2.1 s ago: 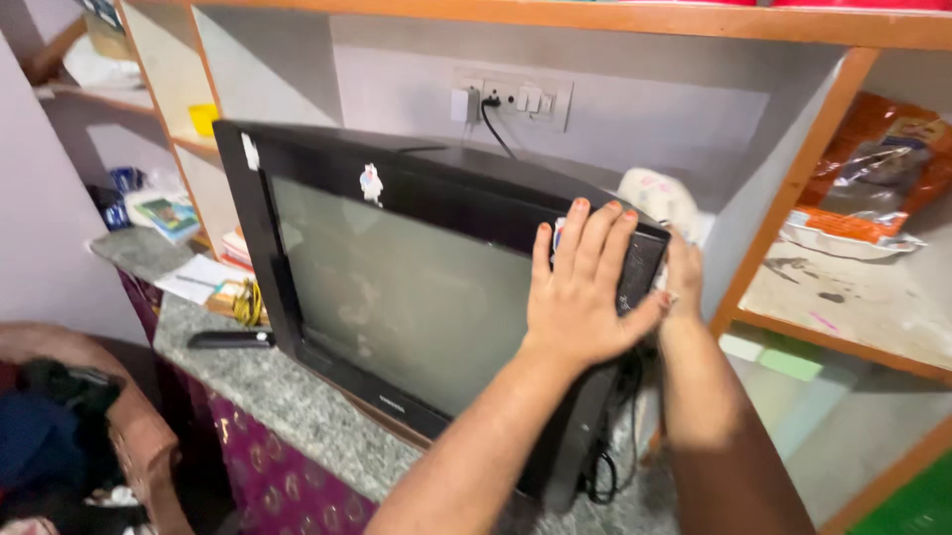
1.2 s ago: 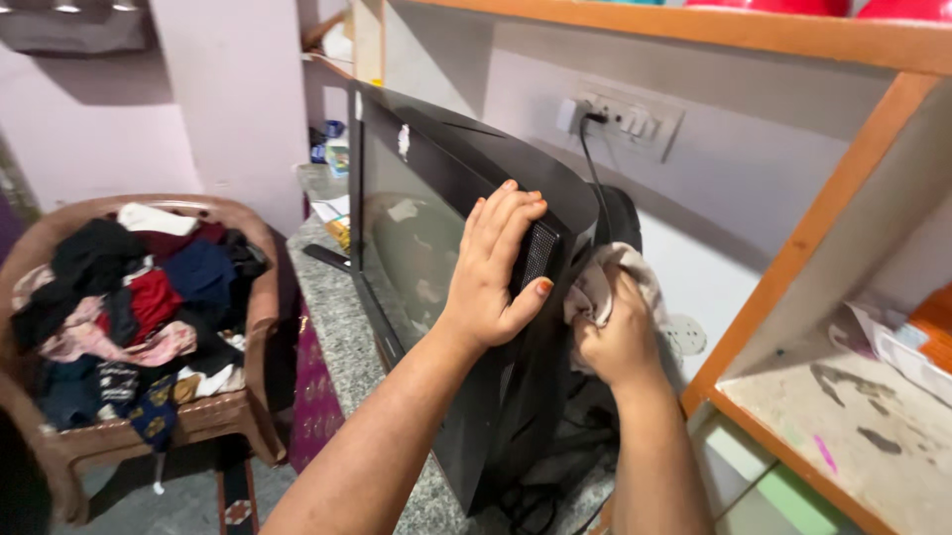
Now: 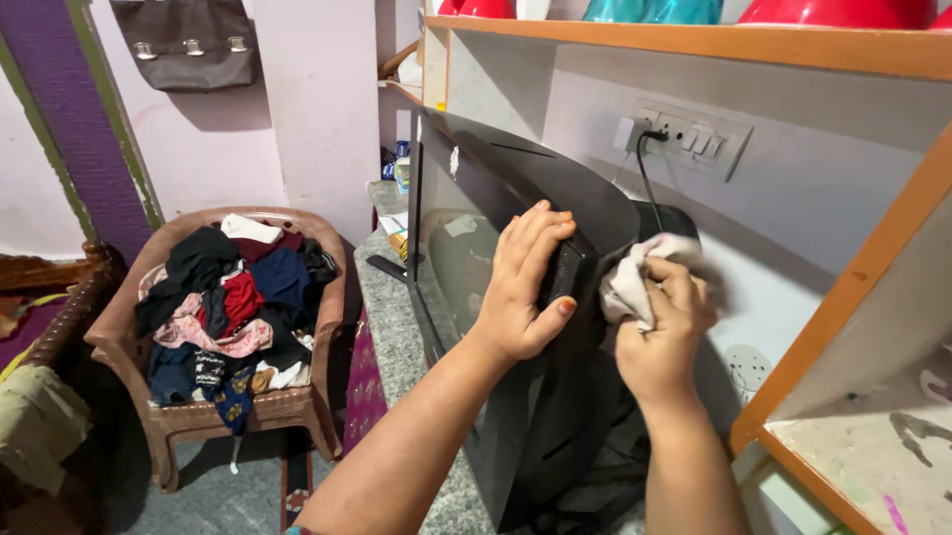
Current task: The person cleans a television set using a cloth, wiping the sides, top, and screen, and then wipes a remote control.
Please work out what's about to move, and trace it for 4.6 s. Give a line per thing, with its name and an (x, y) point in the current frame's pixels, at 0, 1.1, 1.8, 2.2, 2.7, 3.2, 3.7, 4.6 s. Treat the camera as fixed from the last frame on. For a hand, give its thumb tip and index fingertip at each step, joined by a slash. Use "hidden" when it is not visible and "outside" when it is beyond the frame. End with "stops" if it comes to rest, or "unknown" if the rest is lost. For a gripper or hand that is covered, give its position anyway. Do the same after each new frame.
white patterned cloth: (643, 276) (590, 172) (591, 178) (593, 254) (596, 361) (665, 284) (639, 327) (656, 393)
black CRT television: (521, 312) (485, 267) (486, 262) (482, 261) (475, 258) (490, 253) (484, 266) (506, 262)
left hand: (576, 300)/(564, 225) (571, 314)/(554, 223) (572, 318)/(557, 230) (569, 322)/(556, 235) (560, 304)/(541, 220) (573, 321)/(559, 234) (567, 311)/(550, 225) (573, 302)/(556, 216)
right hand: (640, 312)/(623, 278) (591, 179)/(585, 189) (630, 188)/(608, 188) (617, 224)/(600, 217) (560, 381)/(598, 342) (648, 287)/(635, 275) (614, 337)/(623, 310) (651, 355)/(628, 345)

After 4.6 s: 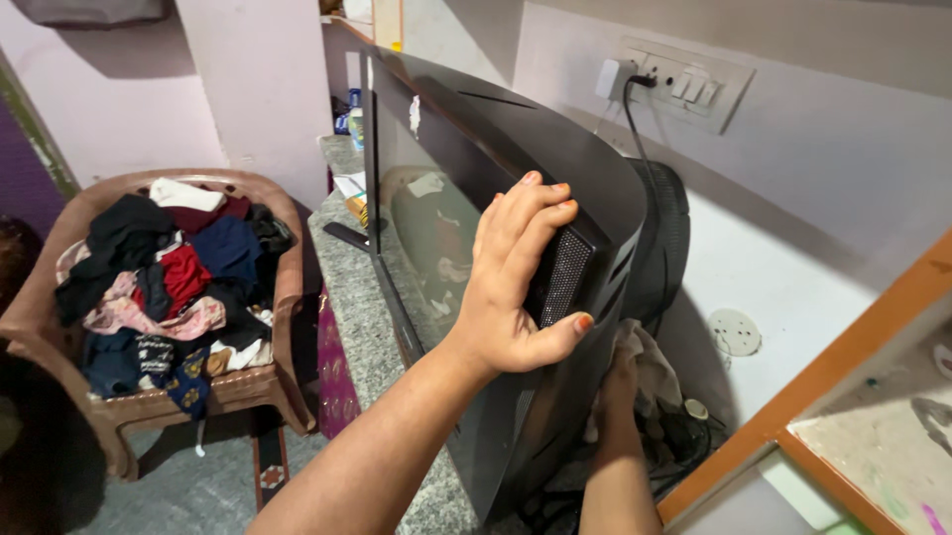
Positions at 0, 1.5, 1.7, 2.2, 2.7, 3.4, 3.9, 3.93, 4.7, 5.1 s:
white patterned cloth: (643, 374) (548, 515) (568, 527) (556, 515) (573, 515) (579, 480) (624, 339) (624, 339) (621, 262) (655, 349)
black CRT television: (498, 267) (416, 268) (452, 295) (534, 364) (556, 362) (484, 317) (471, 303) (472, 302) (501, 297) (551, 304)
left hand: (586, 317)/(563, 207) (562, 324)/(539, 214) (567, 325)/(544, 216) (594, 335)/(563, 224) (602, 334)/(569, 220) (579, 331)/(551, 217) (570, 328)/(543, 220) (571, 329)/(543, 220) (553, 287)/(558, 215) (558, 297)/(557, 218)
right hand: (639, 336)/(611, 324) (576, 469)/(598, 478) (614, 464)/(628, 468) (556, 483)/(544, 453) (577, 485)/(575, 444) (624, 440)/(623, 424) (608, 305)/(601, 283) (608, 306)/(603, 283) (643, 164)/(603, 156) (602, 338)/(646, 271)

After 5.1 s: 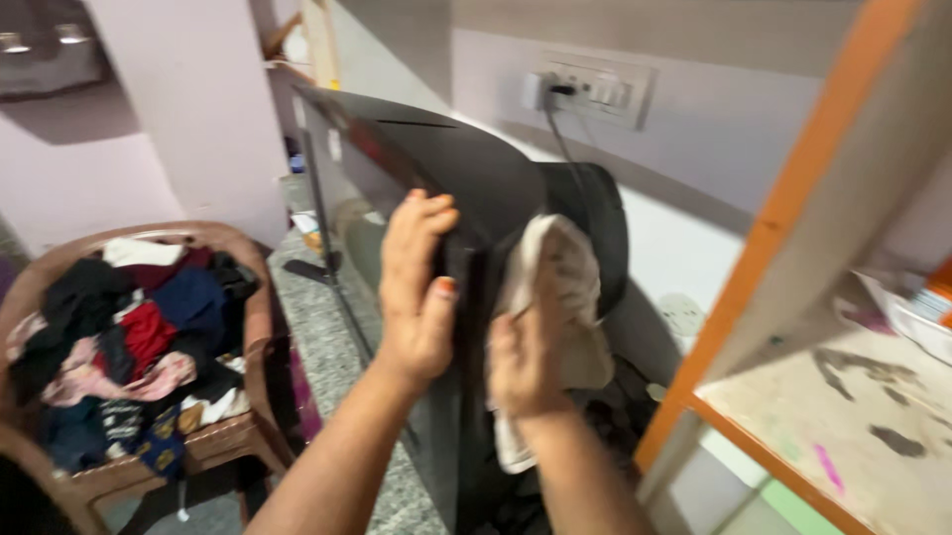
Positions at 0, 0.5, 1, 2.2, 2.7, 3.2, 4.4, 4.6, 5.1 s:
white patterned cloth: (553, 320) (561, 289) (582, 310) (611, 300) (557, 410) (522, 356) (467, 239) (448, 223) (444, 171)
black CRT television: (446, 290) (457, 279) (461, 288) (463, 276) (456, 294) (437, 291) (458, 303) (478, 286) (478, 286)
left hand: (448, 282)/(444, 214) (462, 269)/(454, 204) (461, 273)/(454, 209) (466, 266)/(461, 206) (461, 275)/(457, 211) (450, 282)/(446, 216) (376, 195)/(359, 135) (438, 140)/(471, 125) (406, 160)/(421, 132)
right hand: (506, 316)/(538, 252) (565, 201)/(548, 185) (579, 264)/(585, 266) (600, 269)/(602, 267) (579, 324)/(572, 317) (529, 297)/(551, 250) (423, 228)/(440, 222) (428, 195)/(455, 171) (513, 166)/(548, 159)

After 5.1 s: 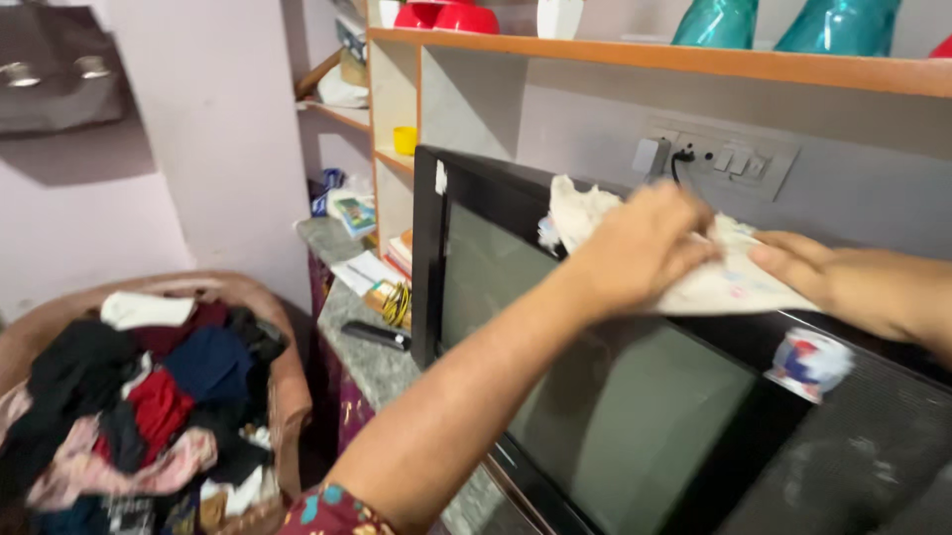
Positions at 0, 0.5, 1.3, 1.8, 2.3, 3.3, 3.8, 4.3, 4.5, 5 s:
white patterned cloth: (684, 260) (680, 248) (597, 207) (504, 141) (667, 220) (633, 188) (676, 206) (751, 241) (683, 206) (734, 223)
left hand: (714, 261)/(710, 227) (689, 265)/(706, 228) (526, 183)/(542, 183) (470, 141)/(474, 161) (614, 213)/(627, 234) (596, 190)/(610, 190) (582, 178)/(585, 178) (567, 179)/(570, 178) stops
right hand: (765, 259)/(766, 247) (854, 311)/(825, 303) (661, 226)/(689, 212) (507, 145)/(529, 156) (684, 223)/(715, 233) (646, 192)/(658, 218) (682, 210)/(697, 216) (706, 216)/(739, 208) (666, 208)/(684, 197) (662, 199)/(697, 193)

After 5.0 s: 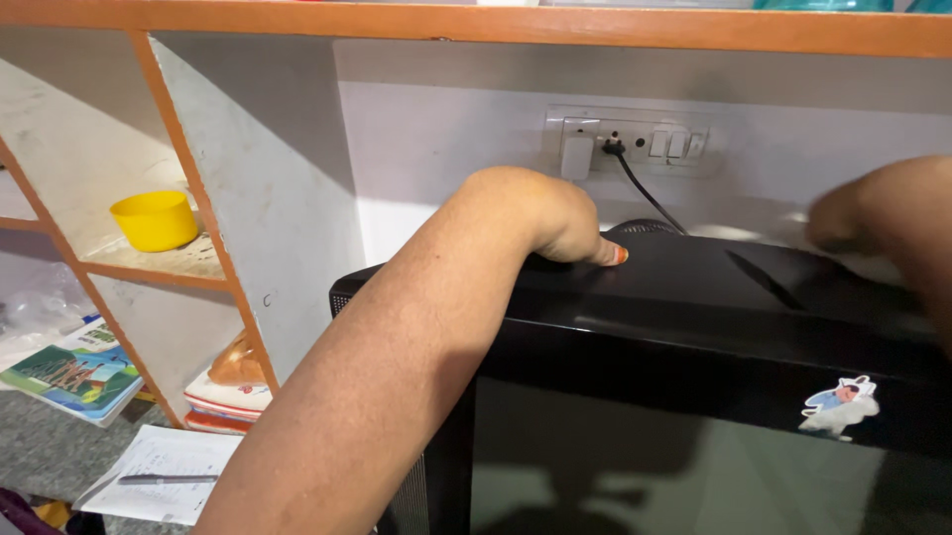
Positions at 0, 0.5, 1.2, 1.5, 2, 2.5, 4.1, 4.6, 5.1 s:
white patterned cloth: (833, 250) (694, 236) (722, 232) (807, 262) (821, 273) (759, 250) hidden (722, 303) outside
left hand: (625, 262)/(573, 240) (587, 250)/(575, 242) (596, 251)/(579, 245) (602, 248)/(571, 241) (597, 249)/(567, 242) (596, 254)/(567, 248) (573, 241)/(578, 244) (586, 245)/(580, 245) (646, 368)/(651, 294)
right hand: (701, 234)/(708, 206) (678, 237)/(699, 222) (719, 244)/(713, 230) (751, 244)/(778, 238) (767, 252)/(824, 258) (792, 255)/(807, 252) unknown

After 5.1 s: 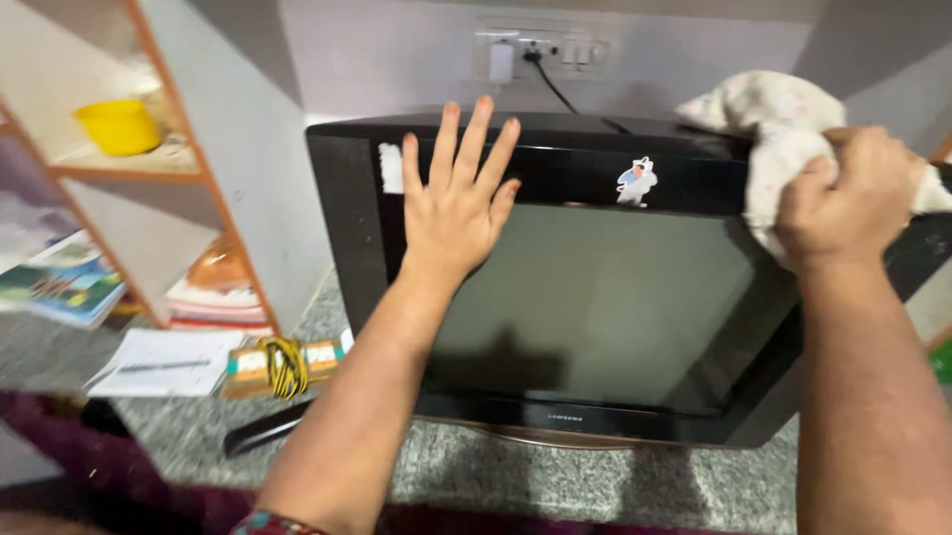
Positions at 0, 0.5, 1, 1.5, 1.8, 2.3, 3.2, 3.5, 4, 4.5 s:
white patterned cloth: (788, 149) (708, 162) (490, 135) (502, 138) (539, 160) (713, 175) (754, 196) (593, 181) (432, 177) (403, 334)
left hand: (513, 181)/(510, 126) (483, 234)/(465, 182) (491, 226)/(457, 178) (456, 174)/(446, 122) (538, 135)/(523, 120) (740, 147)/(697, 150) (781, 164)/(732, 158) (567, 168)/(547, 142) (388, 188)/(374, 131) (389, 386)/(381, 350)
right hand: (810, 180)/(821, 165) (667, 183)/(690, 169) (449, 157)/(467, 130) (467, 171)/(483, 134) (528, 157)/(542, 128) (733, 160)/(740, 170) (780, 191)/(797, 181) (586, 181)/(622, 156) (396, 193)/(420, 140) (408, 388)/(418, 347)

